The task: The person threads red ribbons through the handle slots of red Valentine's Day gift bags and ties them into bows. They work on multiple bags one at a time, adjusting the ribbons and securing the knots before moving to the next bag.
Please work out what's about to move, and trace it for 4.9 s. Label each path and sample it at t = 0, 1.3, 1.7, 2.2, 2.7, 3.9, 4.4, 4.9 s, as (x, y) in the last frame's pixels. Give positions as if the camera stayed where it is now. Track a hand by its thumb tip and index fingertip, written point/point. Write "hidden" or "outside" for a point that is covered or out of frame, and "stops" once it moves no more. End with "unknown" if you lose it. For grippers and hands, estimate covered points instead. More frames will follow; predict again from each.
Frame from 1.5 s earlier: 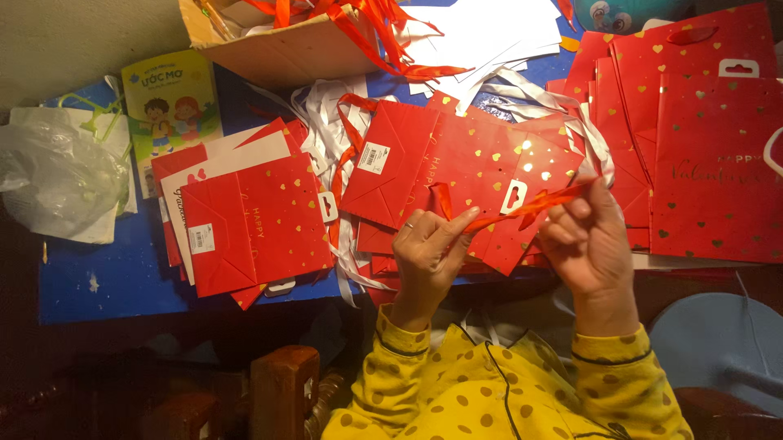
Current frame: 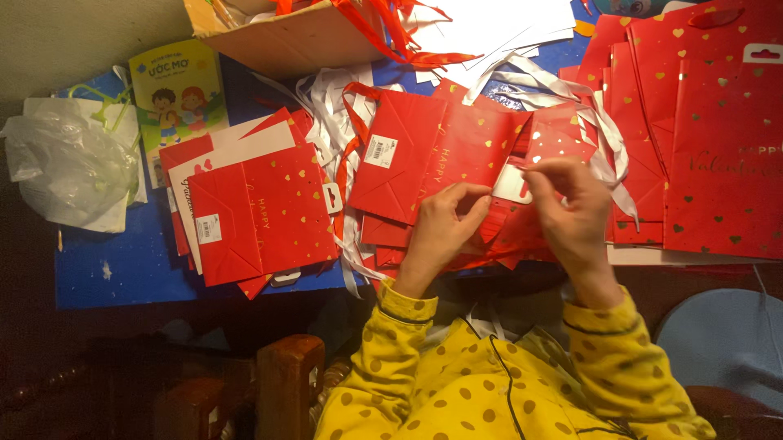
red satin ribbon: (500, 215) (501, 228) (485, 207) (497, 223) (484, 207) (461, 231) stops
left hand: (484, 198)/(483, 189) (485, 199)/(487, 191) (466, 184)/(465, 185) (487, 202)/(485, 182) (469, 185)/(469, 178) (481, 194)/(478, 193) (492, 200)/(488, 185) (480, 189)/(478, 182)
right hand: (532, 173)/(534, 170) (502, 202)/(504, 192) (490, 207)/(501, 195) (498, 201)/(503, 192) (502, 199)/(510, 193) stops

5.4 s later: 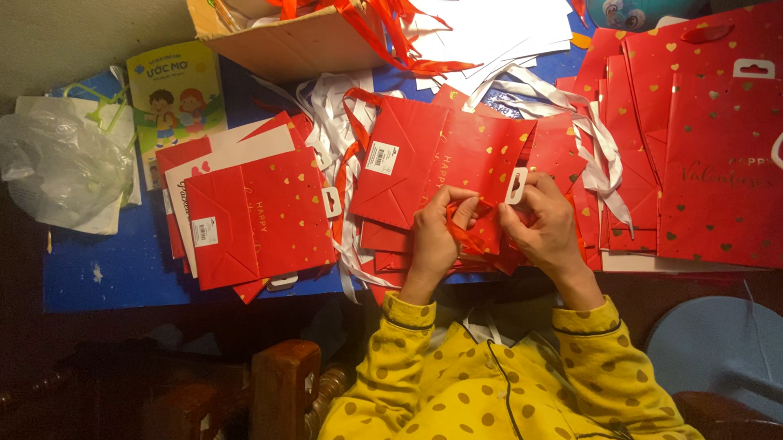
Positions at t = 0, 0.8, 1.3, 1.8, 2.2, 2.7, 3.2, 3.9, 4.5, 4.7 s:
red satin ribbon: (460, 235) (457, 241) (431, 230) (462, 239) (459, 238) (466, 235) (442, 178) (454, 176) stops
left hand: (476, 199)/(475, 196) (481, 206)/(485, 198) (452, 194)/(455, 191) (488, 208)/(486, 201) (484, 204)/(485, 201) (484, 207)/(487, 204) (452, 197)/(433, 163) (486, 208)/(482, 204) (488, 209)/(475, 188) (493, 218)/(487, 196)
right hand: (503, 206)/(506, 196) (514, 234)/(510, 208) (512, 227)/(508, 207) (511, 222)/(509, 204) (509, 213)/(506, 195) (541, 185)/(542, 187) (535, 184)/(532, 176) (512, 204)/(512, 193) (511, 206)/(512, 201) (509, 212)/(511, 197)

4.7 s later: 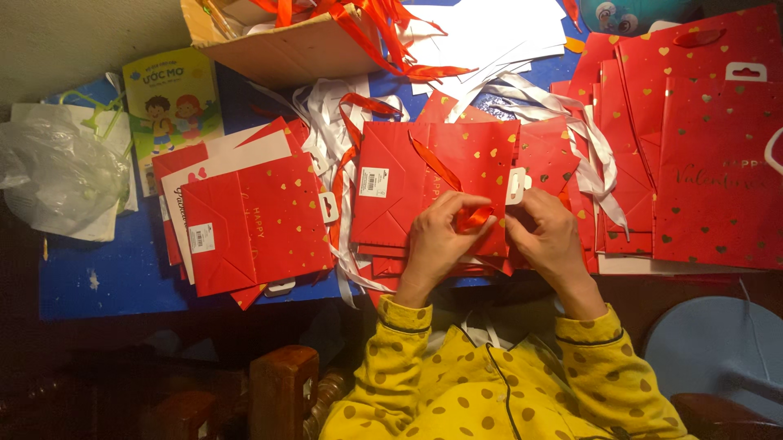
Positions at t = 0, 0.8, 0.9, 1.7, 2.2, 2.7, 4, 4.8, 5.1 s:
red satin ribbon: (450, 180) (452, 177) (451, 177) (452, 178) (452, 178) (452, 178) (451, 177) (448, 188) (431, 199)
left hand: (490, 222)/(484, 201) (496, 213)/(489, 204) (489, 213)/(483, 208) (493, 211)/(484, 203) (486, 208)/(477, 205) (488, 210)/(479, 204) (494, 207)/(484, 198) (417, 146)/(410, 133) (422, 131)/(409, 121)
right hand: (505, 216)/(507, 201) (517, 196)/(520, 186) (513, 197)/(517, 187) (512, 206)/(513, 195) (508, 216)/(503, 196) (510, 210)/(510, 198) (506, 211)/(508, 199) (524, 194)/(519, 203) (515, 196)/(515, 205)

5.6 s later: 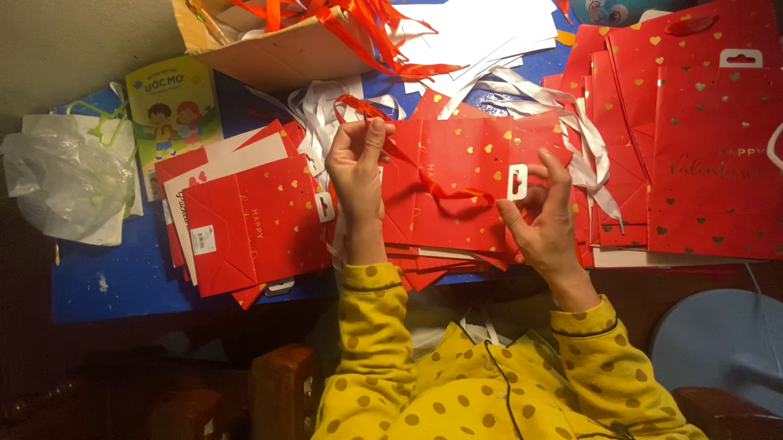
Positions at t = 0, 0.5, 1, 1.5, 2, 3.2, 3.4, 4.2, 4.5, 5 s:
red satin ribbon: (427, 182) (416, 193) (421, 187) (452, 243) (457, 240) stops
left hand: (376, 124)/(379, 129) (347, 140)/(363, 147) (342, 152)/(361, 144) (468, 145)/(458, 116) (476, 167)/(476, 158) (476, 169)/(476, 163) (477, 168)/(475, 162) (481, 168)/(479, 165) (481, 172)/(479, 163) (475, 178)/(479, 173)
right hand: (503, 200)/(528, 162) (497, 192)/(506, 198) (487, 191)/(500, 196) (470, 219)/(484, 173) (507, 186)/(524, 146) (512, 169)/(500, 152) (505, 167)/(493, 154) (513, 154)/(512, 150) (499, 167)/(500, 149) (493, 169)/(495, 156)

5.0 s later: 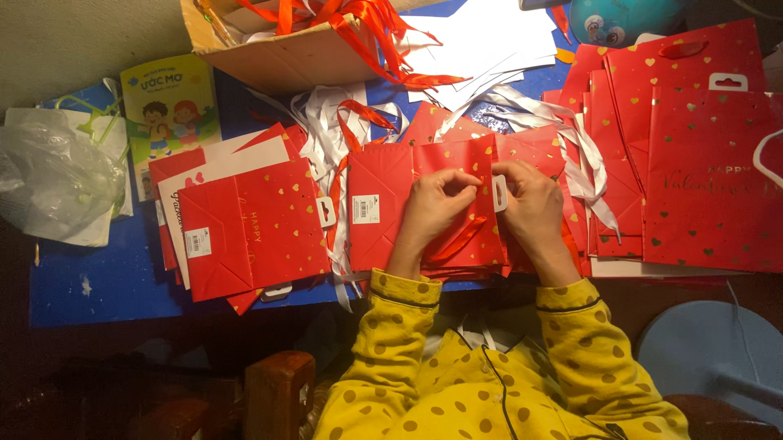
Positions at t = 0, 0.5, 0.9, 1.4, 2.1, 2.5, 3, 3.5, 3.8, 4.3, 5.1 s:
red satin ribbon: (451, 246) (452, 244) (449, 237) (447, 228) (447, 216) (442, 214) (447, 229) (456, 226) stops
left hand: (473, 188)/(477, 183) (477, 191)/(478, 178) (470, 181)/(471, 167) (457, 197)/(455, 178) (433, 201)/(442, 151) (449, 169)/(440, 143) (466, 170)/(470, 190) (462, 182)/(465, 179) (463, 188)/(469, 185) (467, 191)/(469, 183) (466, 185)/(465, 178)
right hand: (491, 179)/(493, 167) (501, 173)/(499, 168) (510, 170)/(503, 159) (491, 183)/(494, 169) (498, 181)/(501, 163) (497, 180)/(499, 165) (486, 184)/(494, 168) (489, 185)/(494, 169) (510, 171)/(502, 165) (490, 194)/(493, 167) (506, 174)/(507, 166)

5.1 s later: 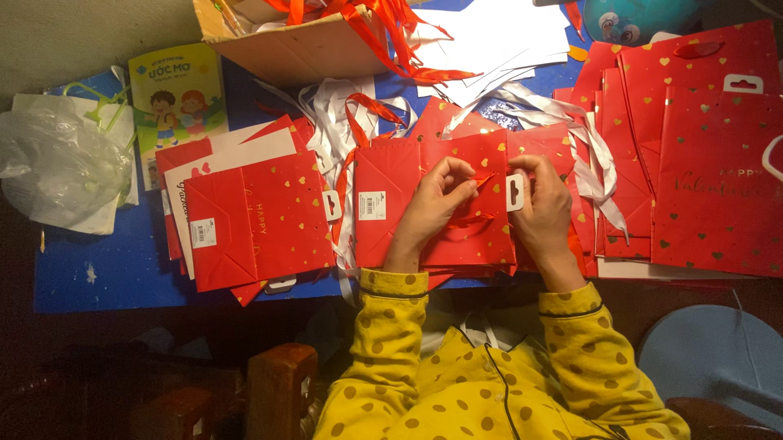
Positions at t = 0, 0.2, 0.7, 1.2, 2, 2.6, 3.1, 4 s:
red satin ribbon: (459, 220) (459, 219) (462, 216) (470, 214) (473, 219) (467, 210) (466, 210) (478, 202)
left hand: (474, 182)/(473, 175) (473, 182)/(472, 174) (472, 179)/(473, 173) (466, 212)/(478, 200) (464, 221)/(484, 214) (461, 199)/(469, 185) (464, 198)/(469, 186) (471, 232)/(488, 234)
right hand: (515, 172)/(516, 164) (501, 184)/(505, 160) (523, 165)/(523, 167) (497, 193)/(502, 162) (496, 189)/(494, 172) (501, 180)/(511, 171) (505, 178)/(507, 171) (497, 190)/(497, 168)

